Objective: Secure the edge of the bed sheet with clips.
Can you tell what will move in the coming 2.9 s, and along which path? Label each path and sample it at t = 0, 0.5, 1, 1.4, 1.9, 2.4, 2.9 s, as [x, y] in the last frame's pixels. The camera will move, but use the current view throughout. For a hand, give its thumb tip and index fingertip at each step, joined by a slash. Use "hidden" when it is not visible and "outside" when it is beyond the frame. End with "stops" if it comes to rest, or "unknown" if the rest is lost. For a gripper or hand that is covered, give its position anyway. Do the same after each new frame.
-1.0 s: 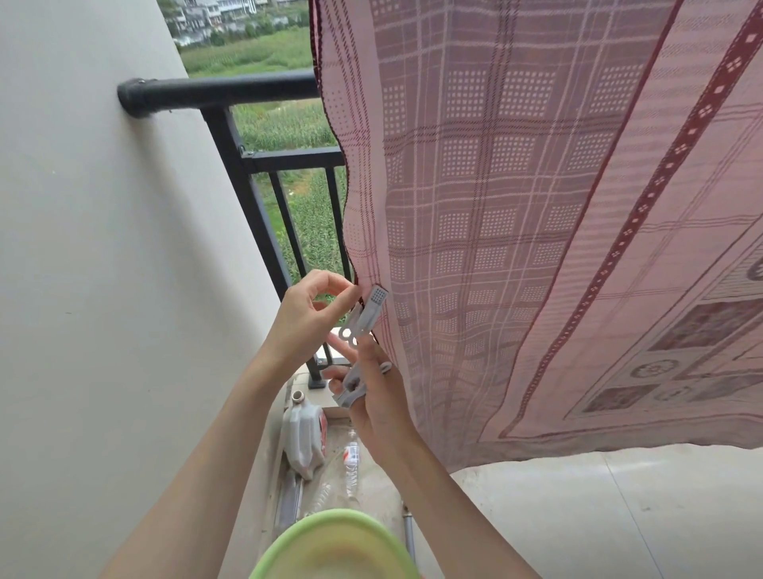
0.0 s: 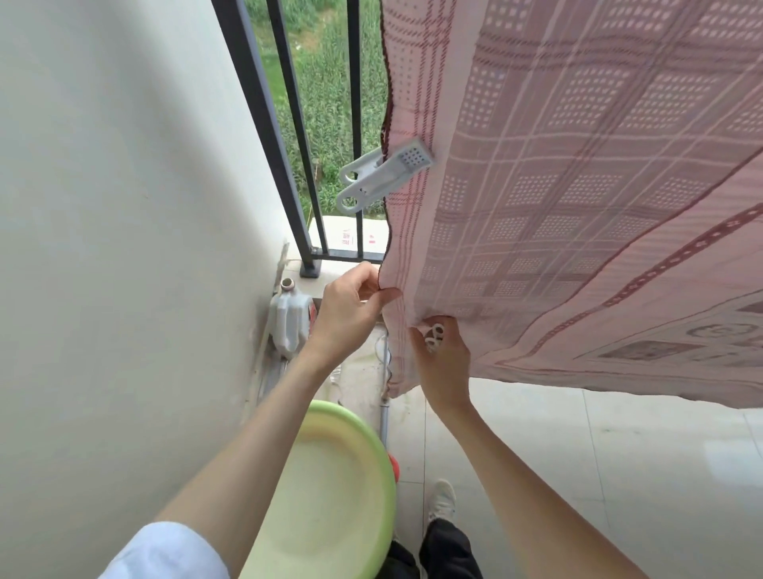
grey plastic clip: [433, 337] [422, 379] [426, 388] [417, 377] [367, 371] [371, 360] [376, 350]
pink patterned bed sheet: [566, 197] [568, 210] [551, 221] [539, 235] [521, 248] [507, 277] [505, 272]
left hand: [396, 289]/[388, 285] [404, 322]/[402, 310] [386, 318]/[376, 319] [394, 327]/[398, 320] [393, 318]/[387, 317] [389, 323]/[386, 328] [387, 325]/[394, 330]
right hand: [412, 328]/[424, 323] [409, 361]/[410, 361] [423, 368]/[422, 372] [416, 381]/[415, 371] [364, 383]/[362, 384] [360, 376]/[354, 375] [365, 364]/[358, 362]

